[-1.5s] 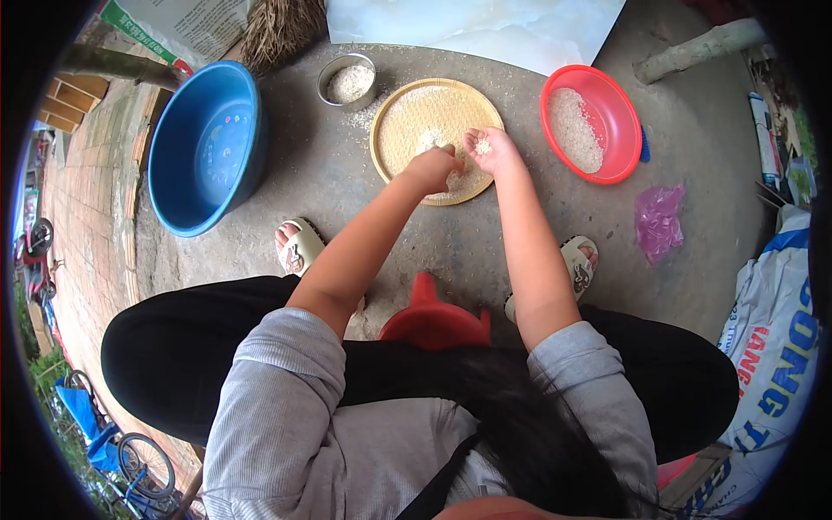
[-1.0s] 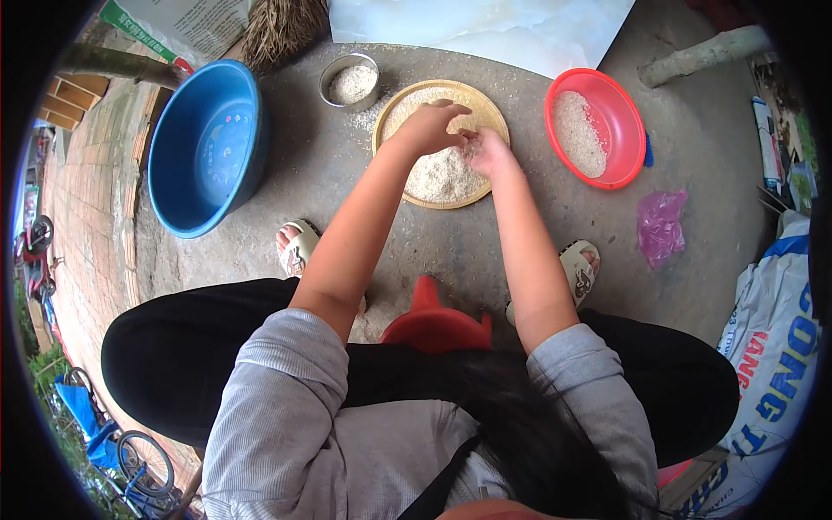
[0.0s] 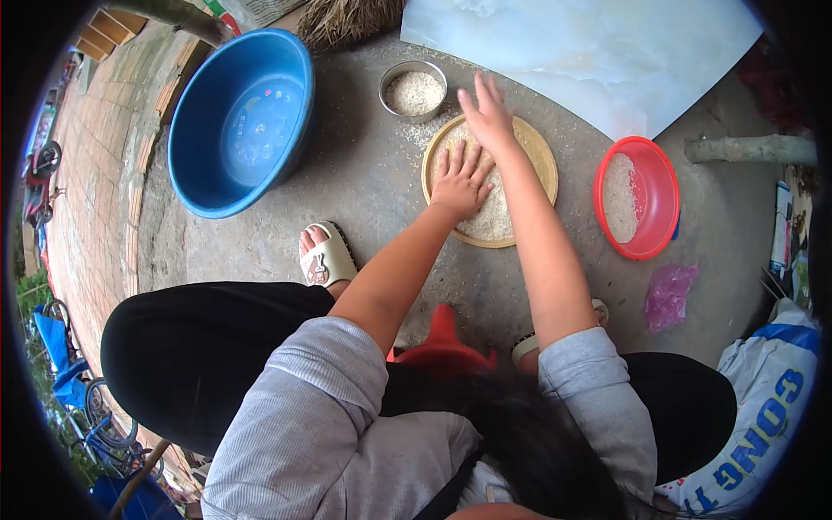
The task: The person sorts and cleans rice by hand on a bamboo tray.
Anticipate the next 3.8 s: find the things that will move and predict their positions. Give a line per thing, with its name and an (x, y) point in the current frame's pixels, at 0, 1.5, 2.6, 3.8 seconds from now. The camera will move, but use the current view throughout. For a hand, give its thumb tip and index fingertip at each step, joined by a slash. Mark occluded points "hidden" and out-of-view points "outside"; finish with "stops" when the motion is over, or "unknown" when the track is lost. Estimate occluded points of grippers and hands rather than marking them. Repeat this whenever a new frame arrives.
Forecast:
left hand: (490, 185)/(489, 155) (497, 216)/(500, 204) (499, 181)/(500, 176) (505, 222)/(513, 213)
right hand: (458, 94)/(481, 74) (554, 175)/(542, 171) (554, 180)/(539, 174) (548, 173)/(536, 170)

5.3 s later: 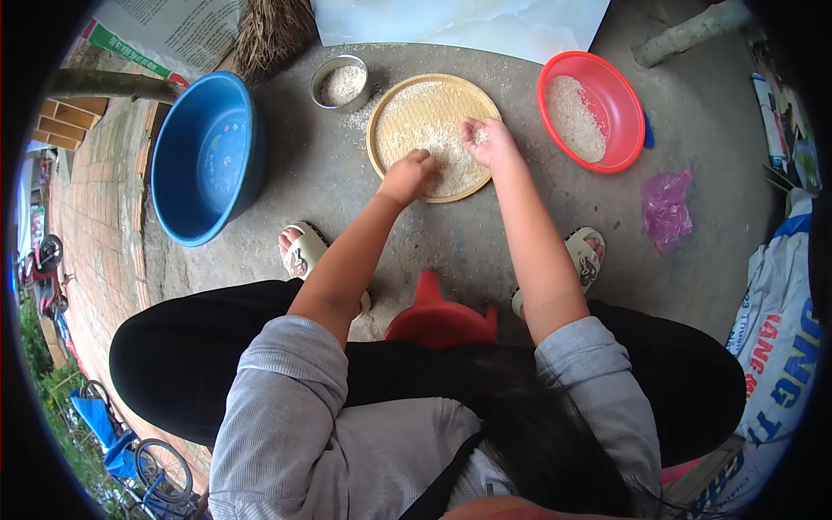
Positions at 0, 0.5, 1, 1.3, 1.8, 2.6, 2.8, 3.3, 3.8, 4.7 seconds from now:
left hand: (432, 173)/(436, 164) (425, 120)/(420, 108) (438, 134)/(439, 127) (447, 158)/(446, 145) (440, 130)/(441, 126) (434, 127)/(435, 123) (451, 130)/(446, 118) (422, 142)/(422, 135) (432, 145)/(421, 119) (433, 146)/(425, 119)
right hand: (484, 119)/(465, 121) (467, 109)/(452, 114) (463, 123)/(451, 127) (475, 112)/(464, 116) (468, 118)/(450, 126) (470, 124)/(457, 125) (470, 113)/(454, 115) (486, 122)/(470, 121) (471, 112)/(464, 117) (407, 69)/(424, 60)

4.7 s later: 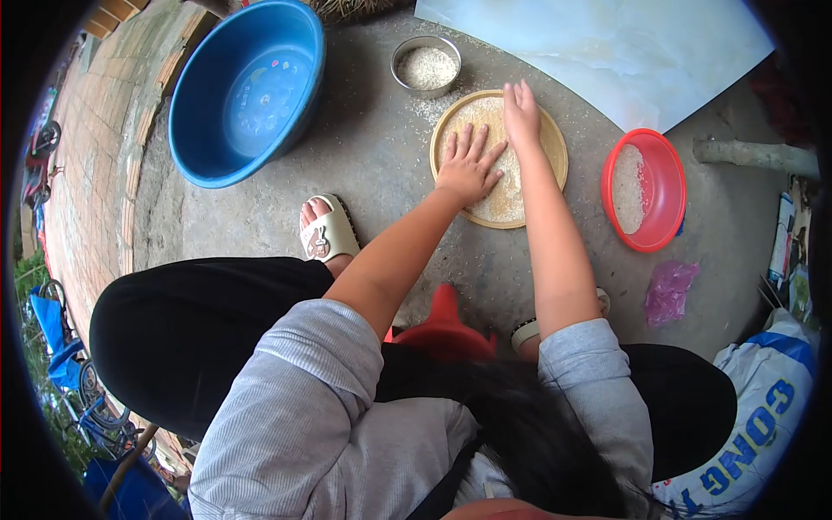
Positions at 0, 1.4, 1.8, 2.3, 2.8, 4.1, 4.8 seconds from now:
left hand: (502, 172)/(504, 141) (522, 177)/(524, 168) (547, 153)/(546, 148) (477, 185)/(481, 171) (489, 157)/(485, 134) (530, 158)/(528, 153) (517, 157)/(515, 154)
right hand: (506, 84)/(520, 79) (529, 191)/(528, 188) (554, 165)/(537, 160) (543, 153)/(528, 149) (526, 145)/(512, 143) (533, 157)/(518, 153) (538, 161)/(523, 157)

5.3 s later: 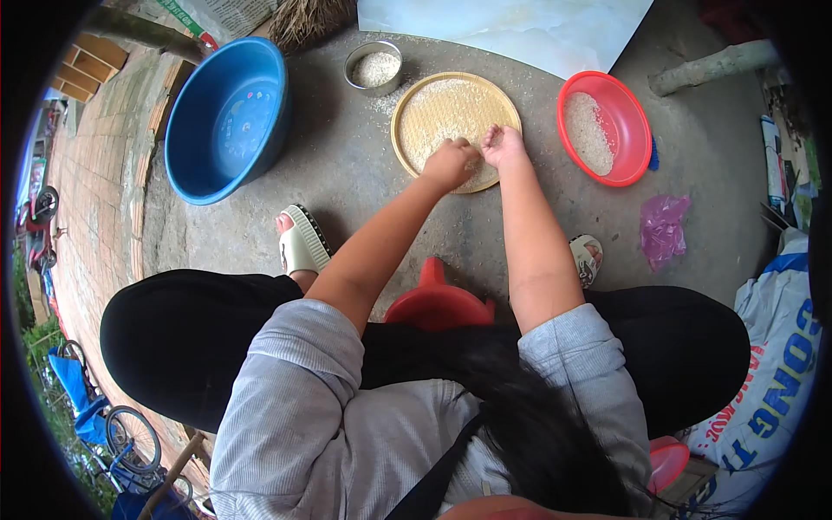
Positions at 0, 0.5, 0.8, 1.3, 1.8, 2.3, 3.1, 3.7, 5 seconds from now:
left hand: (470, 174)/(476, 156) (465, 101)/(465, 98) (468, 125)/(464, 111) (477, 127)/(477, 122) (472, 172)/(478, 167) (479, 130)/(472, 96) (410, 90)/(435, 85) (354, 26)/(369, 39) unknown
right hand: (502, 126)/(492, 125) (495, 126)/(479, 127) (494, 116)/(480, 116) (492, 125)/(480, 127) (513, 131)/(511, 139) (502, 125)/(497, 130) (415, 103)/(414, 101) (466, 128)/(489, 107) (466, 134)/(467, 122)

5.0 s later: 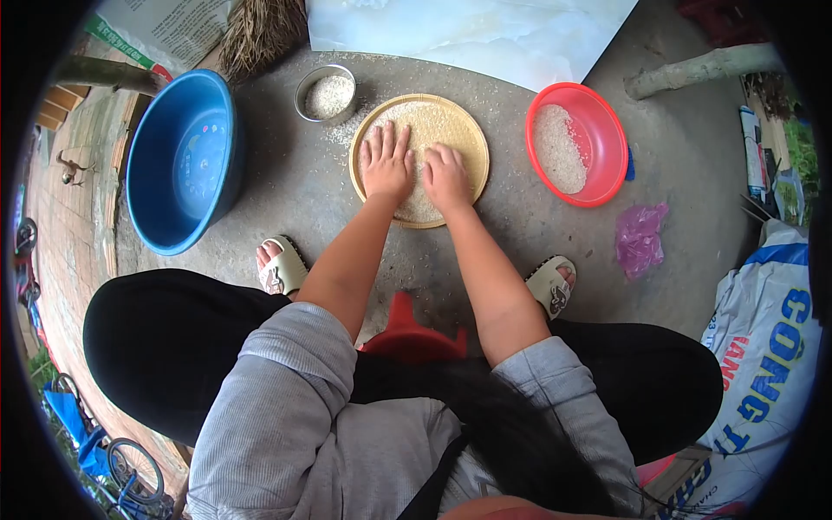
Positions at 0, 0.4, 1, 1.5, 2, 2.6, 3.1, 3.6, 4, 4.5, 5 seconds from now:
right hand: (427, 165)/(428, 151) (419, 177)/(417, 173) (416, 141)/(412, 135) (429, 181)/(430, 179) (442, 185)/(443, 178) (418, 155)/(418, 140) (402, 159)/(401, 155) (415, 179)/(415, 171) (396, 166)/(395, 164) (411, 181)/(411, 172) (403, 152)/(405, 152)

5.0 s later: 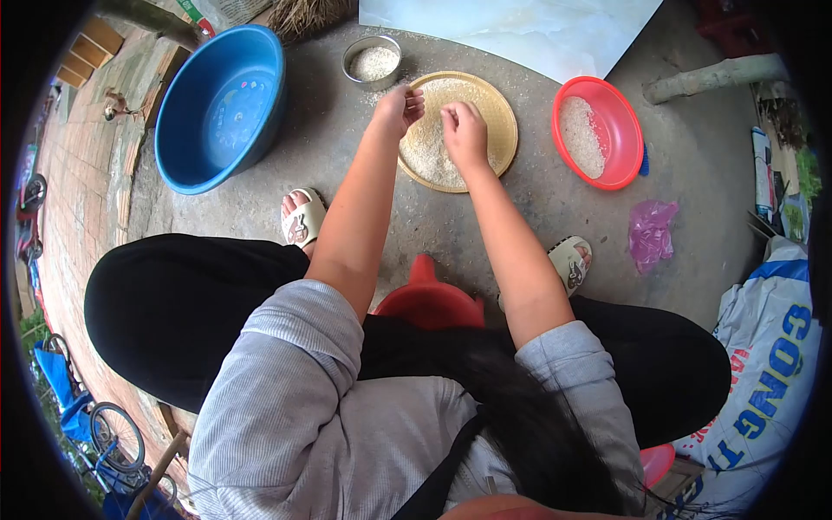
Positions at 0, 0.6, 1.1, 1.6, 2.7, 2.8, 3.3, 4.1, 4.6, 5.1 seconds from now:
round bamboo tray: (452, 131) (452, 131) (452, 131) (452, 131) (484, 96) (449, 90) (445, 103) (509, 109) (485, 87) (477, 81)
left hand: (408, 86)/(418, 93) (480, 85)/(478, 96) (437, 79)/(456, 87) (372, 56)/(392, 63) (427, 48)/(430, 59) (391, 43)/(396, 56) (383, 65)/(394, 76) (446, 70)/(451, 79) (417, 51)/(416, 62) (480, 72)/(462, 40)
right hand: (445, 112)/(447, 112) (468, 101)/(439, 107) (459, 86)/(443, 84) (446, 124)/(456, 102) (559, 105)/(551, 103) (529, 92)/(526, 89) (524, 96)/(522, 93) (573, 101)/(559, 95) (555, 84)/(549, 70) (552, 80)/(548, 65)

